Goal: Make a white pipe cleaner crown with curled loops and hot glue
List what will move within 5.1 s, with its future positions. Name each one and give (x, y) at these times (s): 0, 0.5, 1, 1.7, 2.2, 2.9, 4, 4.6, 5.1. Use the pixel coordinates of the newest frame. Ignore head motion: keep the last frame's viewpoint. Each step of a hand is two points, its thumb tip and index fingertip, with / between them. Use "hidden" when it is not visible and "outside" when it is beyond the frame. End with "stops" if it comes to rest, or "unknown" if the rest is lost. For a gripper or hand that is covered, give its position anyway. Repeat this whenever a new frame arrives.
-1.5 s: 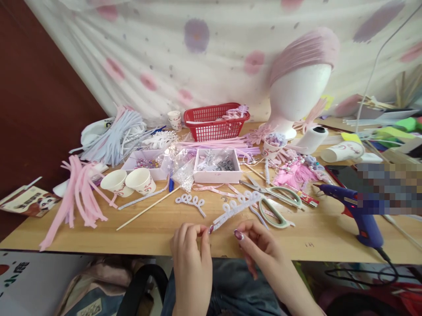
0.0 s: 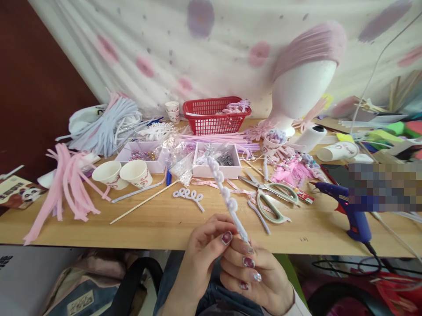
white looped pipe cleaner with straight backing: (226, 197) (228, 188) (229, 188) (232, 191) (227, 191) (230, 194) (234, 187) (232, 186) (231, 185)
left hand: (229, 232)/(236, 235) (218, 237)/(213, 217) (232, 249)/(226, 216) (229, 249)/(226, 222) (228, 245)/(214, 215) (233, 250)/(226, 218) (227, 249)/(225, 230) (216, 234)/(208, 251) (215, 243)/(206, 244)
right hand: (248, 251)/(249, 260) (235, 231)/(230, 238) (234, 231)/(230, 237) (230, 234)/(229, 244) (230, 236)/(227, 247) (232, 241)/(230, 252) (237, 228)/(233, 235) (236, 226)/(235, 238) (235, 225)/(234, 238)

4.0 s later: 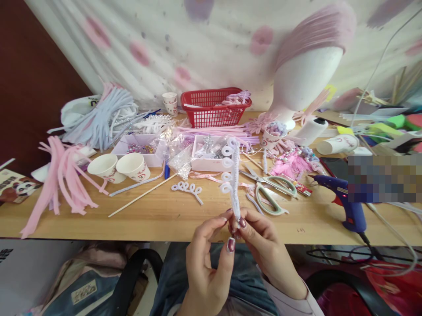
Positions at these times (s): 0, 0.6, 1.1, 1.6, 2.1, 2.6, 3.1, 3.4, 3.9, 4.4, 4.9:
white looped pipe cleaner with straight backing: (233, 180) (232, 178) (230, 178) (231, 177) (231, 176) (232, 177) (231, 179) (231, 179) (231, 181) (214, 188) (212, 196)
left hand: (226, 240)/(224, 222) (215, 226)/(207, 242) (214, 235)/(205, 235) (208, 218)/(206, 228) (207, 216)/(208, 222) (203, 210)/(210, 218) (188, 209)/(188, 210) (200, 208)/(208, 219) (230, 217)/(225, 218) (200, 183)/(201, 180) (209, 166)/(204, 157)
right hand: (236, 220)/(232, 226) (235, 218)/(233, 229) (234, 217)/(232, 229) (236, 215)/(233, 227) (234, 215)/(232, 225) (236, 215)/(232, 224) (235, 213)/(231, 225) (236, 216)/(232, 227) (234, 217)/(230, 227) (230, 225)/(231, 239) (230, 228)/(229, 242)

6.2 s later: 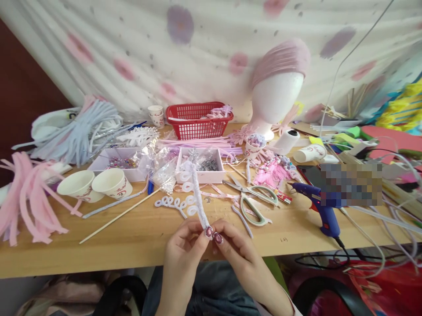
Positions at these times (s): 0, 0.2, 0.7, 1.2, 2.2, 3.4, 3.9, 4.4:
white looped pipe cleaner with straight backing: (196, 195) (194, 193) (214, 185) (219, 187) (229, 184) (225, 186) stops
left hand: (214, 229)/(210, 231) (209, 221)/(208, 226) (219, 216)/(222, 217) (233, 219)/(234, 216) (240, 216)/(238, 225) (237, 209)/(237, 225) (232, 210)/(237, 216) (237, 212)/(235, 226)
right hand: (214, 233)/(208, 241) (210, 237)/(202, 236) (221, 226)/(215, 238) (230, 226)/(228, 243) (238, 220)/(233, 240) (237, 224)/(234, 242) stops

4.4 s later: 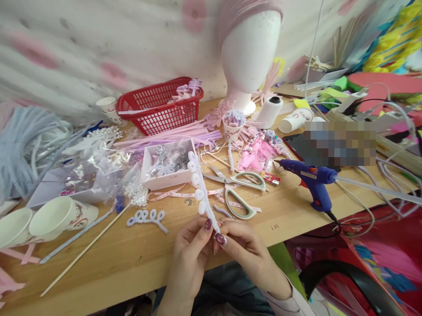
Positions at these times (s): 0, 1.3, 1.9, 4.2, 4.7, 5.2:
white looped pipe cleaner with straight backing: (201, 191) (215, 183) (215, 181) (183, 121) (196, 92) (157, 114)
left hand: (214, 223)/(216, 237) (208, 221)/(211, 208) (203, 225)/(204, 234) unknown
right hand: (217, 235)/(218, 257) (217, 225)/(217, 241) (218, 224)/(216, 240) (226, 126)/(233, 153) (214, 125)/(214, 144) (190, 140)/(196, 157)

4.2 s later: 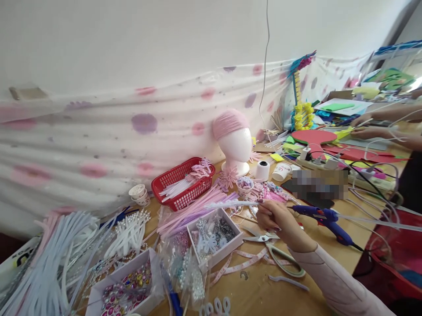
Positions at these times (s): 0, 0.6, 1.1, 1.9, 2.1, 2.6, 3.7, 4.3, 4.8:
white looped pipe cleaner with straight backing: (231, 205) (230, 182) (217, 207) (134, 243) (139, 236) hidden (108, 307) stops
white looped pipe cleaner: (216, 307) (216, 307) (216, 307) (216, 307) (216, 307) (216, 307) (212, 310) (227, 300) (236, 291)
straight white pipe cleaner: outside outside outside outside outside outside outside outside (250, 282)
right hand: (257, 200)/(270, 218) (248, 201)/(248, 212) (239, 217)/(245, 228) (167, 215)/(174, 227) (158, 221)/(158, 220) unknown

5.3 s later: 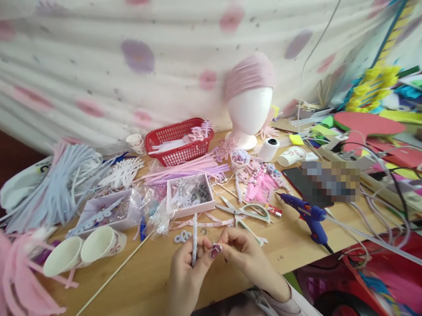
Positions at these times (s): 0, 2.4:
blue hot glue gun: (307, 213) (328, 215)
right hand: (213, 246)/(224, 254) (314, 225)/(310, 222)

